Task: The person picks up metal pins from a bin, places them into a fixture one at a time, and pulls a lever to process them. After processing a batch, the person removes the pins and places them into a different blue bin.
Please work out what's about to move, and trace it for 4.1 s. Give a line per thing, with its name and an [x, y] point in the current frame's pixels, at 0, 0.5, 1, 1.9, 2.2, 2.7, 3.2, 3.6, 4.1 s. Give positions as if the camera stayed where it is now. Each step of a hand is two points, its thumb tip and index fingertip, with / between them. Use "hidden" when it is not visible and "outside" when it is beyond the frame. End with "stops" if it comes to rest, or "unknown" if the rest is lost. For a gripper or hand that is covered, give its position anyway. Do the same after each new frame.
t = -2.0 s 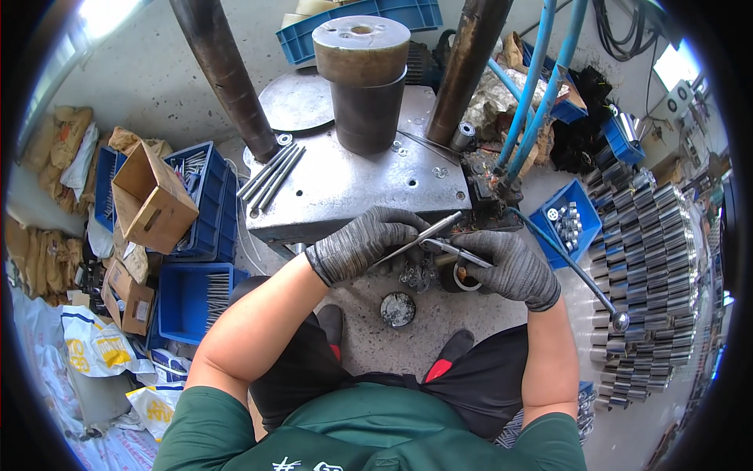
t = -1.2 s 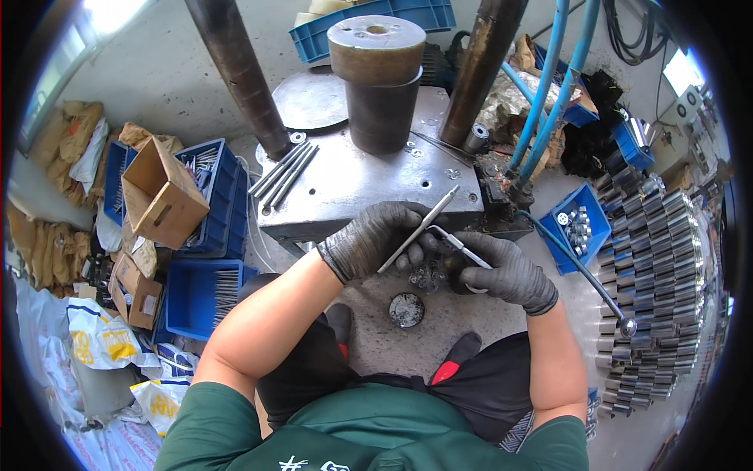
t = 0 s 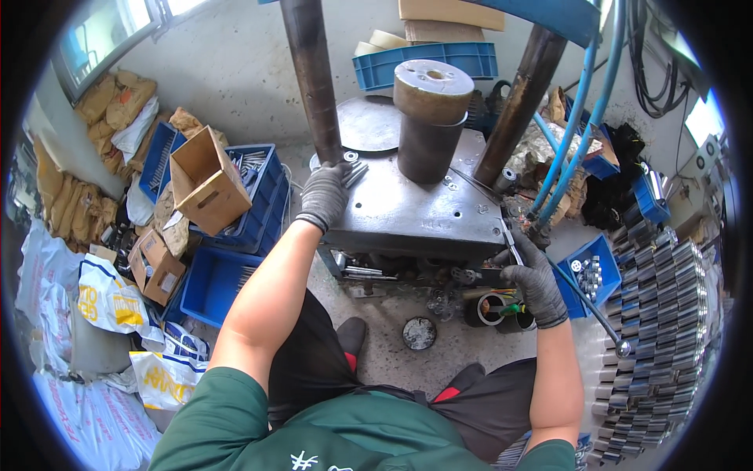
small steel pliers: [513, 246] [517, 244] [536, 247] [535, 283] [535, 291] [543, 300] [520, 298] [520, 301] [526, 307]
small bunch of steel pins: [346, 179] [354, 185] [373, 234] [335, 177] [247, 231] [246, 294] [244, 289] [249, 288] [252, 286]
left hand: [343, 180]/[347, 166] [352, 194]/[350, 176] [376, 246]/[386, 215] [354, 155]/[350, 158] [279, 206]/[283, 209] [259, 292]/[255, 293] [268, 282]/[266, 284] [254, 292]/[251, 295] [242, 276]/[236, 272]
right hand: [508, 273]/[508, 233] [509, 271]/[512, 237] [532, 276]/[537, 234] [541, 305]/[538, 295] [539, 307]/[536, 294] [543, 312]/[540, 299] [535, 313]/[530, 305] [522, 312]/[516, 299] [532, 324]/[529, 307]

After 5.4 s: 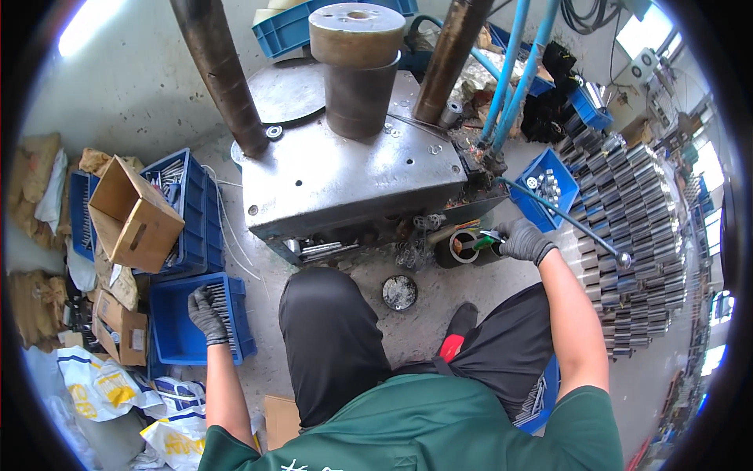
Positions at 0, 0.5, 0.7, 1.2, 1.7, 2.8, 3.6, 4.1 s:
small steel pliers: [486, 238] [487, 256] [481, 258] [446, 183] [416, 140] [434, 156] stops
left hand: [197, 289]/[204, 288] [309, 152]/[319, 141] [394, 156]/[393, 151] [336, 161]/[342, 152] [350, 152]/[337, 156] [440, 179]/[442, 168] [374, 234]/[378, 231] [374, 253]/[379, 250]
right hand: [503, 249]/[498, 237] [502, 267]/[495, 254] [498, 269]/[487, 257] [456, 205]/[454, 175] [422, 151]/[427, 134] [429, 177]/[419, 164] [501, 387]/[496, 389] [506, 399]/[504, 402]

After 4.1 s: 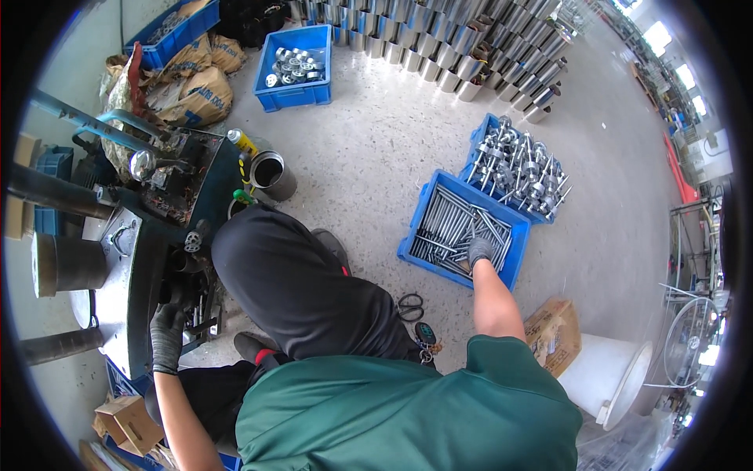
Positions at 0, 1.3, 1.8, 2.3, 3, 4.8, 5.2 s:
left hand: [180, 316]/[180, 311] [194, 322]/[193, 317] [199, 323]/[198, 321] [202, 322]/[200, 319] [201, 324]/[198, 322] [204, 317]/[200, 314] [192, 317]/[190, 312]
right hand: [470, 246]/[473, 247] [455, 201]/[457, 197] [430, 208]/[451, 205] [434, 207]/[459, 192] [446, 213]/[466, 204] [449, 210]/[461, 209] [433, 226]/[449, 214]

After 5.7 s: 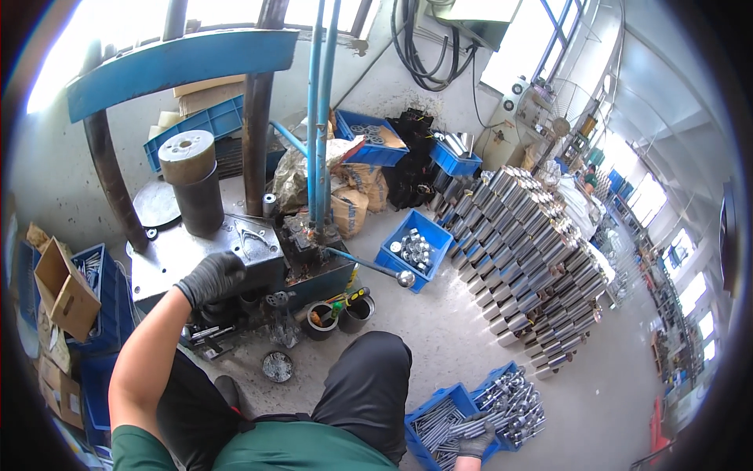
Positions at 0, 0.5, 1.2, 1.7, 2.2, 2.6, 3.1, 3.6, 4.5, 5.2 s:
small steel pliers: [252, 241] [252, 241] [252, 241] [252, 241] [252, 241] [252, 241] [248, 240] [274, 213] [313, 267] [317, 272]
large bunch of steel pins: [472, 433] [354, 329] [203, 234] [190, 244] [189, 247] [181, 252] stops
single steel pin: hidden hidden hidden hidden hidden hidden hidden hidden [262, 235] [272, 260]
left hand: [237, 278]/[238, 274] [184, 235]/[183, 230] [173, 227]/[179, 227] [177, 229]/[178, 227] [178, 237]/[180, 230] [169, 238]/[172, 233] [164, 256]/[161, 242] [162, 262]/[159, 247] [261, 239]/[261, 236] [269, 266]/[266, 259]
right hand: [486, 419]/[484, 411] [346, 346]/[345, 305] [199, 249]/[204, 230] [188, 242]/[189, 244] [198, 238]/[201, 236] [251, 224]/[249, 213] [249, 235]/[256, 221] [279, 197]/[273, 200] [303, 265]/[298, 256] [304, 263]/[303, 256]

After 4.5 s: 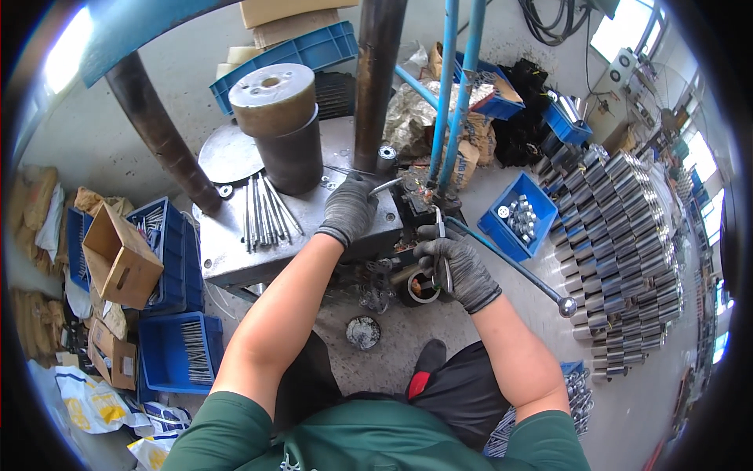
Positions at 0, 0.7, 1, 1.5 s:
small steel pliers: [442, 250] [447, 254] [444, 248] [429, 239]
single steel pin: [372, 193] [384, 226] [368, 234] [344, 194]
left hand: [370, 198]/[370, 193] [379, 233]/[376, 223] [358, 238]/[363, 229] [351, 201]/[346, 193]
right hand: [431, 245]/[422, 230] [431, 241]/[426, 229] [433, 230]/[427, 221] [417, 235]/[416, 221]

